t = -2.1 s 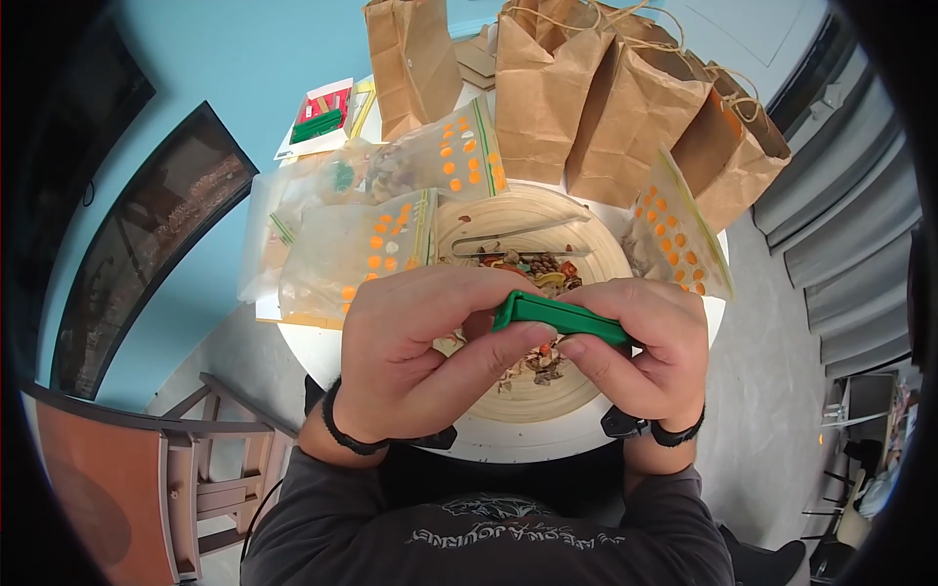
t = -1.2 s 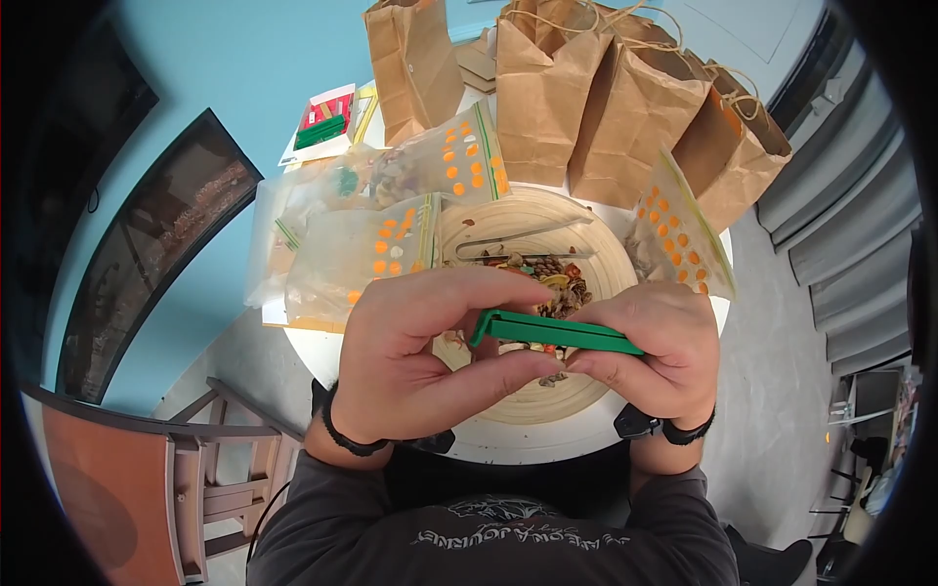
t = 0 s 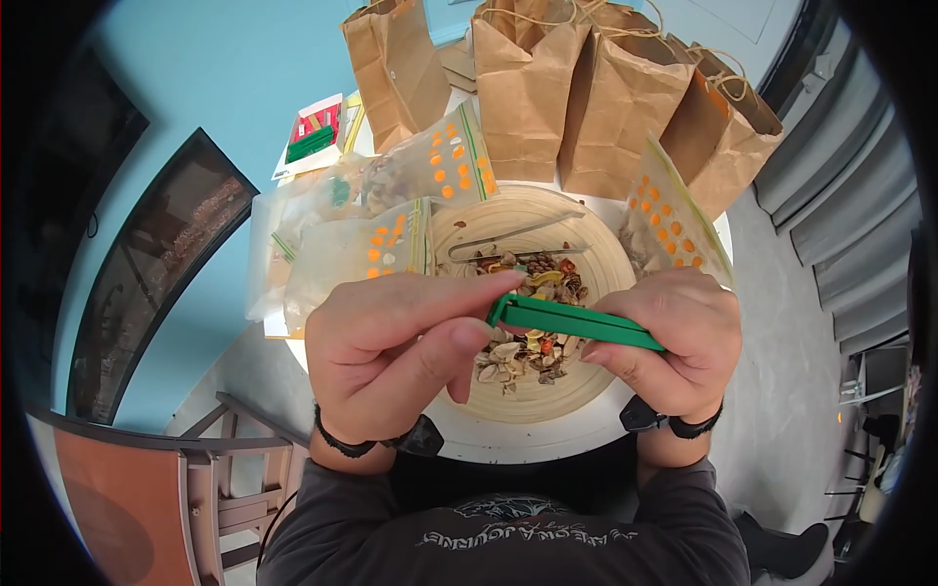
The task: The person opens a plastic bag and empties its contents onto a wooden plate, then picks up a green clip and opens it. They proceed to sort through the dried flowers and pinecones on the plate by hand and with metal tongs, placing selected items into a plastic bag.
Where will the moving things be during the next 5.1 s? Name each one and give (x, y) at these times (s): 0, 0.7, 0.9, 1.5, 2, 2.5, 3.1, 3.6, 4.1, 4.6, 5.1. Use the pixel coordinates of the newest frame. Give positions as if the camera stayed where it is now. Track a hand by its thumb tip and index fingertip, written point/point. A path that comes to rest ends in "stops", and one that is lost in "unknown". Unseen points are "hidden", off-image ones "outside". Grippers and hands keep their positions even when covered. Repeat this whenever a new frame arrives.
green bag clip: (576, 321) (578, 350) (570, 341) (554, 314) (571, 309) (574, 310) (568, 312) (557, 309) (521, 272) (308, 140) (323, 130)
left hand: (485, 336)/(495, 267) (499, 397)/(500, 320) (490, 371)/(496, 305) (459, 279)/(488, 293) (469, 273)/(498, 286) (516, 324)/(511, 289) (518, 340)/(513, 292) (510, 333)/(515, 297) (466, 293)/(466, 262) (293, 138)/(290, 137) (319, 123)/(314, 119)
right hand: (576, 354)/(594, 318) (573, 380)/(592, 338) (567, 371)/(583, 329) (550, 347)/(564, 287) (570, 351)/(576, 291) (579, 327)/(565, 277) (567, 337)/(562, 292) (576, 333)/(579, 296) (597, 323)/(609, 276) (609, 321)/(619, 271) (612, 326)/(622, 277)

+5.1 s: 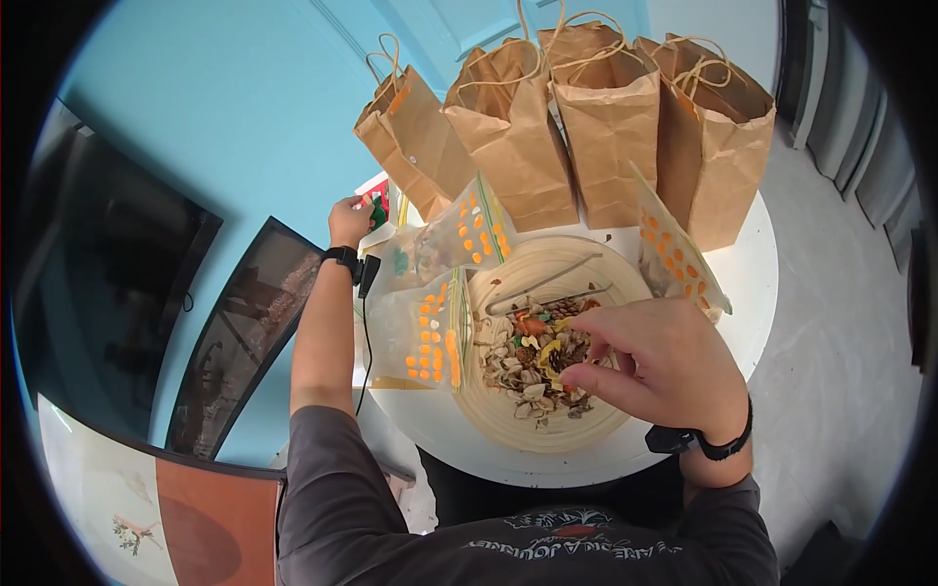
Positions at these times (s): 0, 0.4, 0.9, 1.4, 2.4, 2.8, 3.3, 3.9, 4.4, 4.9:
clear zip bag with orange dots: (416, 334) (416, 334) (403, 339) (412, 350) (385, 388) (378, 393) (353, 410) (333, 416) (375, 402) (414, 389)
small round pinecone: (558, 359) (558, 359) (558, 359) (548, 357) (529, 319) (504, 303) hidden hidden hidden hidden
yellow dried petal: hidden hidden hidden hidden (524, 350) (524, 350) (524, 350) (524, 350) (545, 355) (539, 330)
left hand: (369, 205)/(365, 201) (425, 267)/(400, 266) (442, 342)/(443, 302) (441, 358)/(416, 352) (444, 386)/(403, 375) (449, 385)/(409, 376) (415, 382)/(393, 379) (378, 365)/(377, 357) (412, 365)/(412, 357) (439, 360)/(439, 354)
right hand: (571, 378)/(580, 333) (583, 348)/(592, 335) (573, 360)/(559, 345) (565, 356)/(554, 348) (545, 316)/(541, 306) (520, 319)/(511, 299) (481, 381)/(460, 369) (555, 347)/(540, 337) (560, 340)/(556, 335) (548, 340)/(545, 338)

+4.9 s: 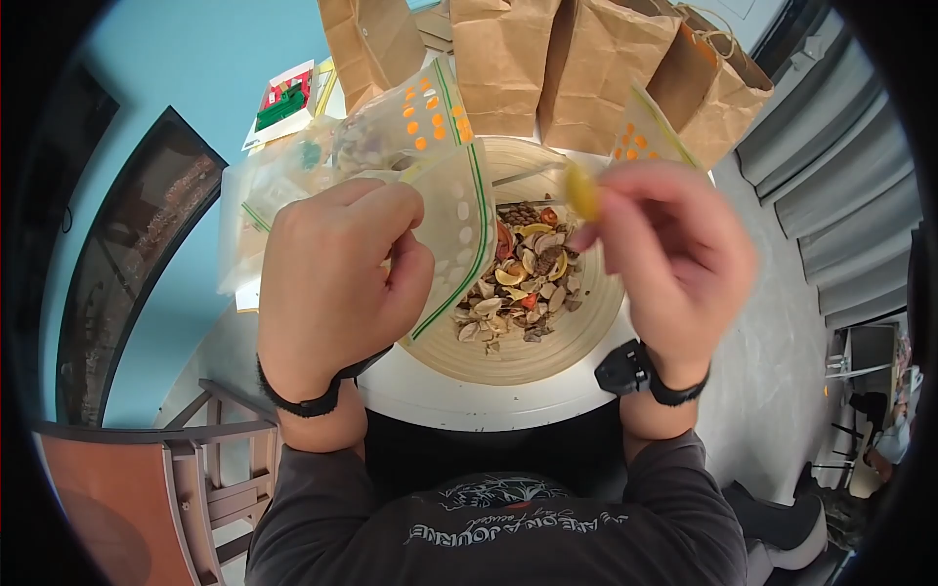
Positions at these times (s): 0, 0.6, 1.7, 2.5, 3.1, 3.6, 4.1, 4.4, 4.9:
clear zip bag with orange dots: (440, 227) (433, 218) (440, 185) (440, 201) (428, 199) (422, 193) (427, 186) (427, 187) (444, 205)
slender brown pinecone: (551, 258) (550, 254) (493, 240) (495, 256) hidden hidden hidden hidden hidden
brown dried leaf: hidden hidden hidden hidden hidden hidden hidden (543, 255) (481, 194)
left hand: (393, 241)/(398, 229) (393, 225)/(384, 223) (459, 259)/(448, 237) (464, 285)/(452, 255) (414, 213)/(402, 219) (398, 199)/(388, 209) (410, 202)/(400, 212) (411, 203)/(401, 213) (415, 231)/(418, 227)
right hand: (583, 211)/(581, 208) (574, 246)/(560, 239) (507, 254)/(509, 219) (510, 265)/(499, 245) (524, 229)/(527, 193) (558, 226)/(550, 221) (556, 240)/(549, 233) (551, 250)/(548, 237) (510, 219)/(512, 202)

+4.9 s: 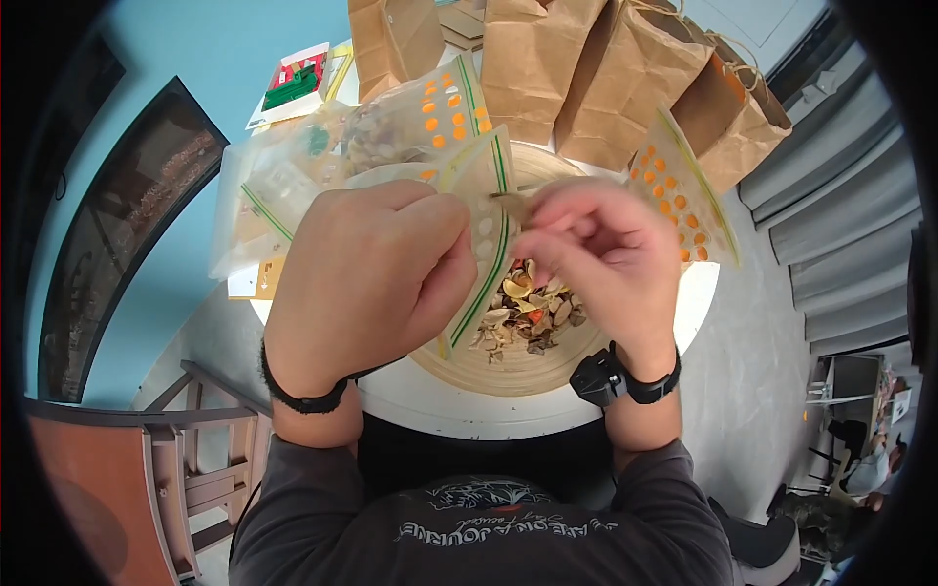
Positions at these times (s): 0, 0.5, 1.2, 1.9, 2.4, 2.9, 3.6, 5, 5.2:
beige dried petal: hidden (532, 268) (543, 201) hidden hidden hidden hidden hidden hidden
brown dried petal: hidden hidden hidden hidden hidden (554, 255) (527, 206) hidden hidden
tan dried petal: hidden hidden hidden hidden hidden hidden hidden (542, 250) (544, 215)
left hand: (440, 237)/(444, 233) (426, 219)/(427, 220) (432, 236)/(439, 233) (425, 230)/(429, 227) (430, 230)/(432, 226) unknown
right hand: (538, 234)/(543, 218) (538, 276)/(541, 253) (552, 222)/(562, 185) (581, 254)/(563, 242) (577, 261)/(570, 256) (570, 256)/(568, 250) (550, 217)/(548, 206) (560, 248)/(560, 243) (568, 224)/(564, 223)

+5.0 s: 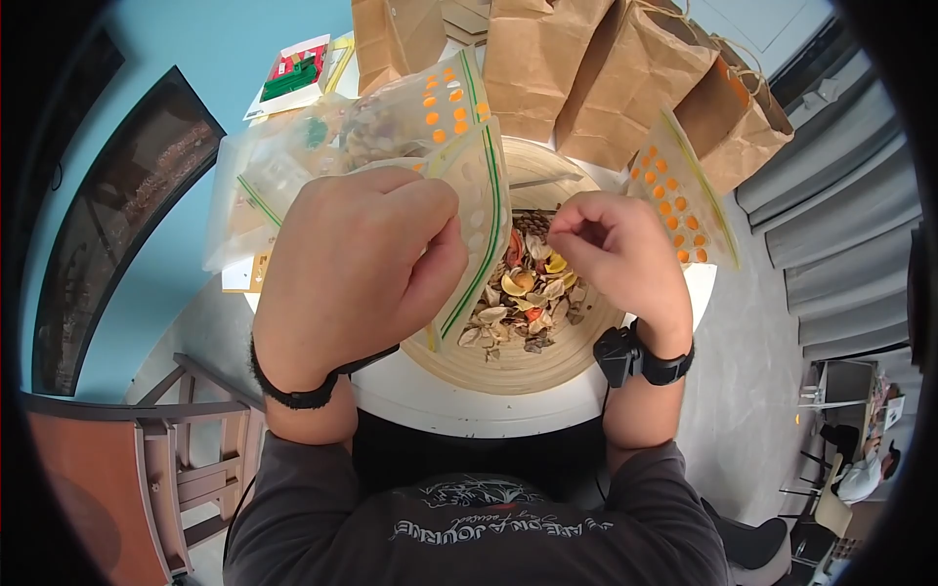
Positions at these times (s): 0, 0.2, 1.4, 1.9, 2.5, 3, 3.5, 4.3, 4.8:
tan dried petal: (542, 248) (546, 212) hidden hidden hidden hidden hidden hidden hidden
pale yellow dried petal: hidden hidden (511, 286) (511, 286) (511, 286) (508, 283) (520, 247) (520, 212) hidden
right hand: (560, 247)/(561, 242) (571, 222)/(567, 221) (562, 284)/(550, 277) (550, 275)/(557, 265) (530, 233)/(535, 211) (526, 294)/(525, 279) (533, 263)/(537, 257) (529, 238)/(535, 231) (545, 273)/(539, 267)

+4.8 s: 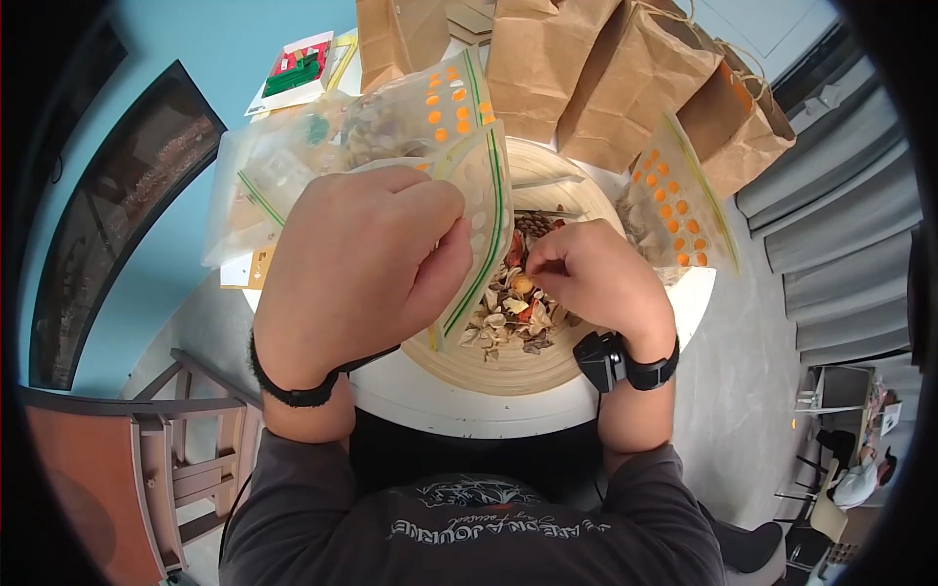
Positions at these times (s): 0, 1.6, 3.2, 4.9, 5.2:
orange dried petal: (522, 283) (537, 220) hidden hidden hidden
right hand: (546, 274)/(540, 268) (551, 214)/(528, 194) (540, 235)/(539, 230) (513, 314)/(510, 310) (512, 321)/(505, 304)

